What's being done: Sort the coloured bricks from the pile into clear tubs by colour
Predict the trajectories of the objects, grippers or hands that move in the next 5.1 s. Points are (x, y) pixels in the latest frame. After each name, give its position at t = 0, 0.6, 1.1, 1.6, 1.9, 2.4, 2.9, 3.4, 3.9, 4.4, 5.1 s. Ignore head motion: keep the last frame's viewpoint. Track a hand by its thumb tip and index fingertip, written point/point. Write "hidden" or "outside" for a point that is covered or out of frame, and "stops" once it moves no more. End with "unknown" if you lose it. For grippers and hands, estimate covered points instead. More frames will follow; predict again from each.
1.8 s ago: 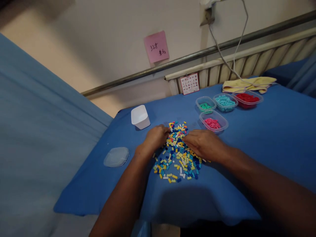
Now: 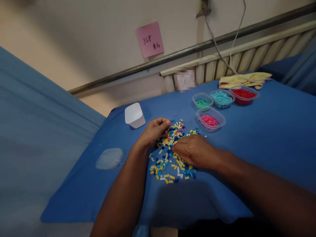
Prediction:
small pink brick: hidden hidden hidden hidden hidden (165, 133) (204, 114) hidden hidden hidden hidden
left hand: (173, 121)/(169, 127) (195, 110)/(195, 111) (165, 137)/(167, 139) (166, 140)/(170, 139) (167, 141)/(171, 142) (167, 133)/(166, 136) (205, 115)/(205, 117) (172, 139)/(172, 139) (168, 143)/(172, 143) (171, 135)/(173, 132) (179, 130)/(177, 125)
right hand: (177, 152)/(179, 156) (177, 154)/(178, 157) (175, 160)/(176, 162) (176, 162)/(176, 164) (176, 162)/(176, 164) (174, 163)/(173, 164) (174, 161)/(175, 164) (185, 132)/(180, 129) (183, 131)/(179, 128) (183, 134)/(180, 133) (179, 134)/(175, 132)

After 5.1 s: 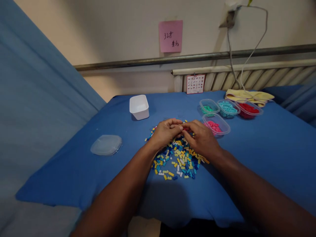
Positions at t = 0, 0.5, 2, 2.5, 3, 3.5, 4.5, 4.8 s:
left hand: (185, 128)/(183, 124) (187, 129)/(190, 120) (177, 133)/(182, 133) (174, 133)/(174, 133) (174, 132)/(173, 134) (181, 127)/(179, 132) (183, 129)/(179, 131) (168, 121)/(167, 119)
right hand: (185, 131)/(181, 129) (199, 125)/(194, 124) (217, 117)/(214, 114) (198, 123)/(197, 125) (198, 124)/(198, 126) (182, 130)/(180, 127) (198, 123)/(193, 121) (210, 121)/(206, 116)

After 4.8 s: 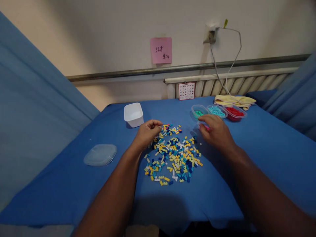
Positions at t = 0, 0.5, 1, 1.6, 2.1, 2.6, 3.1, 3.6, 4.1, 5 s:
left hand: (163, 128)/(162, 126) (150, 134)/(151, 136) (152, 136)/(151, 137) (157, 130)/(158, 130) (206, 119)/(209, 117) (158, 130)/(161, 130) (160, 131)/(162, 132) (163, 129)/(164, 129) (164, 128)/(166, 128) (163, 130)/(163, 130)
right hand: (202, 125)/(197, 121) (171, 157)/(168, 159) (170, 159)/(167, 161) (169, 160)/(168, 163) (171, 158)/(171, 158) (167, 163)/(168, 167) (167, 165)/(168, 168) (166, 165)/(168, 168) (166, 165)/(168, 168) (166, 168)/(168, 169)

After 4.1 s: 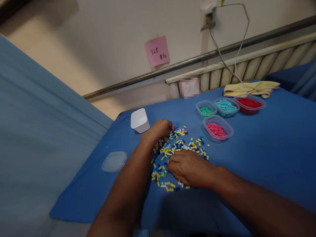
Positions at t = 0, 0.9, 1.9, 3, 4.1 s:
left hand: (168, 131)/(171, 130) (168, 133)/(167, 133) (162, 133)/(162, 134) (170, 131)/(172, 130) (174, 125)/(176, 125)
right hand: (171, 171)/(174, 173) (171, 174)/(173, 175) (169, 180)/(171, 181) (172, 179)/(173, 180) (168, 186)/(167, 184)

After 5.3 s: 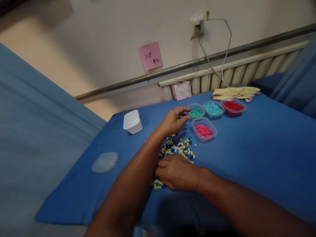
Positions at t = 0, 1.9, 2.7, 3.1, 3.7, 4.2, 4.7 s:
clear tub of pink bricks: (204, 130) (197, 131) (180, 119) stops
pile of mixed coloured bricks: (172, 154) (172, 154) (173, 160) (169, 162) (169, 158) (170, 163) (170, 161)
left hand: (189, 117)/(190, 112) (142, 132)/(149, 134) (160, 144)/(162, 135) (160, 145)/(162, 135) (165, 156)/(167, 143) (140, 133)/(150, 131) (157, 142)/(161, 136)
right hand: (159, 179)/(160, 177) (203, 140)/(203, 140) (163, 140)/(161, 131) (166, 164)/(161, 145) (174, 183)/(167, 155) (150, 142)/(152, 133) (169, 151)/(169, 137)

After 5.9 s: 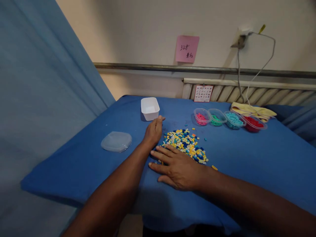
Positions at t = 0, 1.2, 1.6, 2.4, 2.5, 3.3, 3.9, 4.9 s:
pile of mixed coloured bricks: (182, 147) (178, 153) (175, 149) (175, 147) (178, 145) (180, 153) stops
left hand: (161, 116)/(165, 118) (161, 117)/(167, 119) (168, 122)/(171, 123) (161, 117)/(166, 119) (161, 117)/(166, 119) (182, 143)/(183, 133) (185, 151)/(184, 136) (181, 142)/(175, 129)
right hand: (159, 182)/(151, 165) (165, 139)/(167, 128) (175, 158)/(174, 139) (168, 157)/(171, 138) (163, 166)/(164, 143) (192, 180)/(188, 152) (190, 158)/(189, 139) (191, 159)/(188, 140)

